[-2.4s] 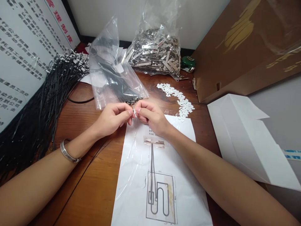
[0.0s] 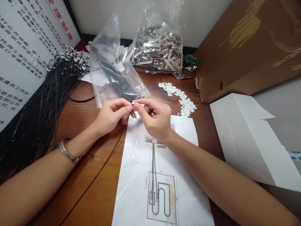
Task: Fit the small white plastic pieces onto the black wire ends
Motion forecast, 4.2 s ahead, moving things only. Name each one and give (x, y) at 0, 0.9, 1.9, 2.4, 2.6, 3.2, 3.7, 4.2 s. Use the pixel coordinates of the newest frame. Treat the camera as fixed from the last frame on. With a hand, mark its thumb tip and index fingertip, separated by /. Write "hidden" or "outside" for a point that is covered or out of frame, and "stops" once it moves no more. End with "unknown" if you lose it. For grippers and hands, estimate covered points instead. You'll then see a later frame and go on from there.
thin black wire: (103, 165) (106, 166) (137, 117) (40, 91) hidden hidden hidden hidden
small white plastic piece: (133, 104) (134, 106) (167, 88) hidden hidden hidden hidden hidden
left hand: (134, 107)/(133, 112) (137, 110)/(134, 115) (143, 123)/(147, 117) (51, 59)/(54, 61) (47, 63)/(48, 63) (115, 97)/(111, 98) (122, 108)/(118, 105) (120, 109)/(117, 106)
right hand: (135, 105)/(132, 106) (136, 109)/(133, 110) (170, 86)/(162, 79) (158, 87)/(157, 88) (155, 88)/(156, 88) (144, 96)/(144, 95) (131, 111)/(126, 107) (129, 112)/(122, 108)

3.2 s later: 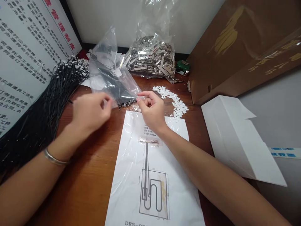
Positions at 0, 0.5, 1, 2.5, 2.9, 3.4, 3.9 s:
left hand: (111, 100)/(108, 101) (118, 110)/(115, 108) (117, 111)/(114, 109) (119, 112)/(113, 110) stops
right hand: (138, 99)/(138, 98) (126, 113)/(122, 110) (125, 114)/(119, 111) stops

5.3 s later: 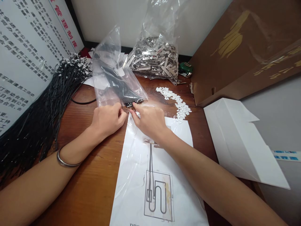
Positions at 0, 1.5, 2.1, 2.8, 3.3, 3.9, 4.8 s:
thin black wire: (128, 110) (136, 123) (148, 141) (115, 156) (114, 157) (121, 158) (114, 159)
left hand: (121, 110)/(117, 113) (135, 124)/(135, 123) (141, 153)/(150, 152) (134, 117)/(129, 126) (136, 115)/(135, 124) (136, 116)/(134, 128) (138, 112)/(136, 114)
right hand: (132, 110)/(134, 108) (176, 87)/(150, 96) (171, 84)/(147, 96) (136, 100)/(132, 100) (137, 104)/(136, 104) (135, 102)/(136, 105) (172, 98)/(168, 98)

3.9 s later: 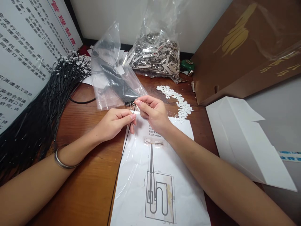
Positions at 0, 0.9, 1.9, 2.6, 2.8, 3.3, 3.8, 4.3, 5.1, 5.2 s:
thin black wire: (121, 159) (114, 161) (111, 159) (111, 162) (111, 161) (112, 160) (108, 162) (106, 164) (103, 166) (103, 166)
small white plastic piece: hidden hidden (132, 104) (130, 106) (131, 105) (133, 108) (133, 109) (134, 110) (136, 115) (136, 115)
left hand: (137, 116)/(135, 128) (138, 112)/(137, 114) (130, 105)/(131, 107) (133, 105)/(130, 111) (134, 106)/(132, 112) (133, 109)/(131, 117) (134, 109)/(131, 114) (135, 111)/(131, 115) (138, 113)/(133, 120) (138, 114)/(133, 120)
right hand: (135, 101)/(136, 104) (174, 97)/(169, 97) (133, 100)/(133, 104) (129, 107)/(131, 108) (132, 104)/(133, 108) (132, 105)/(134, 109) (135, 107)/(137, 110) (135, 108)/(137, 112) (137, 113)/(140, 116) (137, 112)/(140, 116)

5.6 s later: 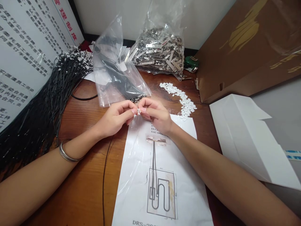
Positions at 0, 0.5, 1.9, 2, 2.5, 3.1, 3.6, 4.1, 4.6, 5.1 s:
left hand: (140, 111)/(136, 116) (139, 110)/(133, 114) (136, 108)/(132, 112) (136, 108)/(132, 112) (135, 107)/(132, 111) (136, 108)/(133, 113) (135, 109)/(132, 113) (135, 109)/(131, 113) (136, 109)/(132, 113) (136, 107)/(133, 110)

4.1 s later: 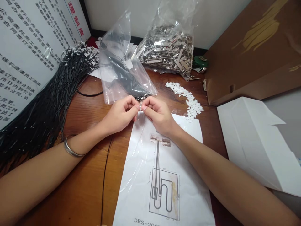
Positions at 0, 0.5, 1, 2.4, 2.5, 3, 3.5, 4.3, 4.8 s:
right hand: (141, 106)/(144, 111) (141, 106)/(144, 111) (142, 104)/(145, 110) (141, 104)/(142, 111) (142, 104)/(141, 114) (144, 104)/(143, 114) (142, 107)/(142, 117) (141, 108)/(141, 118) (143, 102)/(143, 113)

